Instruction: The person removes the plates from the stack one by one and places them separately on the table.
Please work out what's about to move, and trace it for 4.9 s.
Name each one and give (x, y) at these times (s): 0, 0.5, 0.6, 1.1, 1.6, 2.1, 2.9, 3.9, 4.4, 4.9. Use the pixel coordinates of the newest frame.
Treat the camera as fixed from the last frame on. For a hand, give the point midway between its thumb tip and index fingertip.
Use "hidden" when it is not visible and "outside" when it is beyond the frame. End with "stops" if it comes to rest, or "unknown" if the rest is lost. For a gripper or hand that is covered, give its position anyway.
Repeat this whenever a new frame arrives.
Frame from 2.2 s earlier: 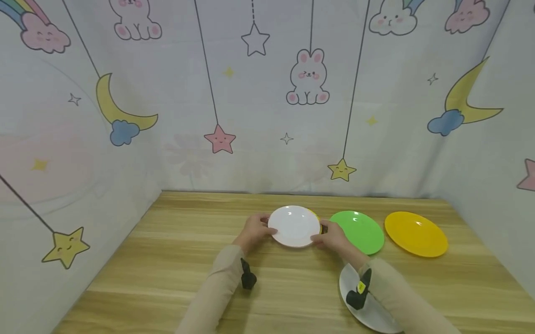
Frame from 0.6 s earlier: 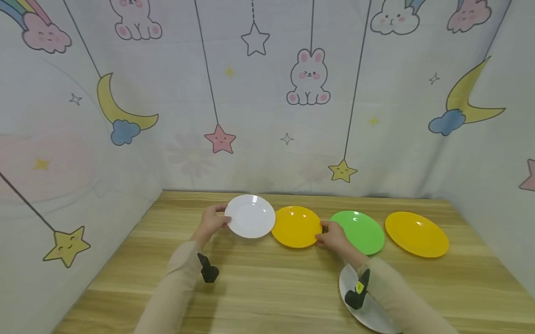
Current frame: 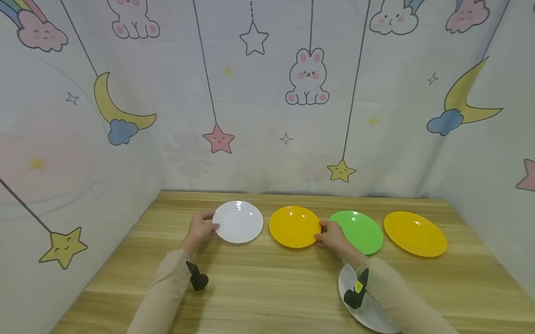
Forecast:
left hand: (213, 218) (214, 224) (214, 225) (214, 228) (214, 228) (214, 217) (246, 208) (266, 220) (271, 224) (272, 226)

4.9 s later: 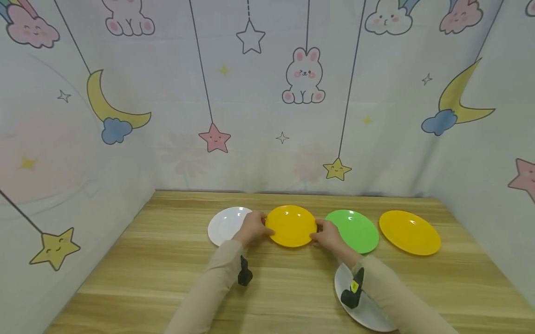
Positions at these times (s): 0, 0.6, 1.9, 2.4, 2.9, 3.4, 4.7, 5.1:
small yellow plate: (291, 225) (291, 222) (279, 214) (254, 208) (233, 208) (212, 211) (181, 218) (178, 223)
left hand: (268, 226) (267, 219) (254, 209) (229, 205) (208, 206) (186, 210) (156, 223) (154, 228)

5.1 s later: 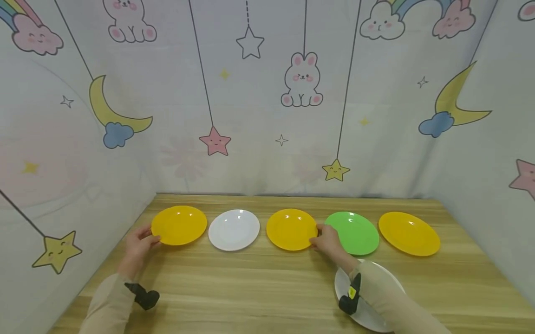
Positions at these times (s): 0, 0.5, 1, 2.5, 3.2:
left hand: (155, 230) (155, 236) (156, 240) (157, 241) unknown

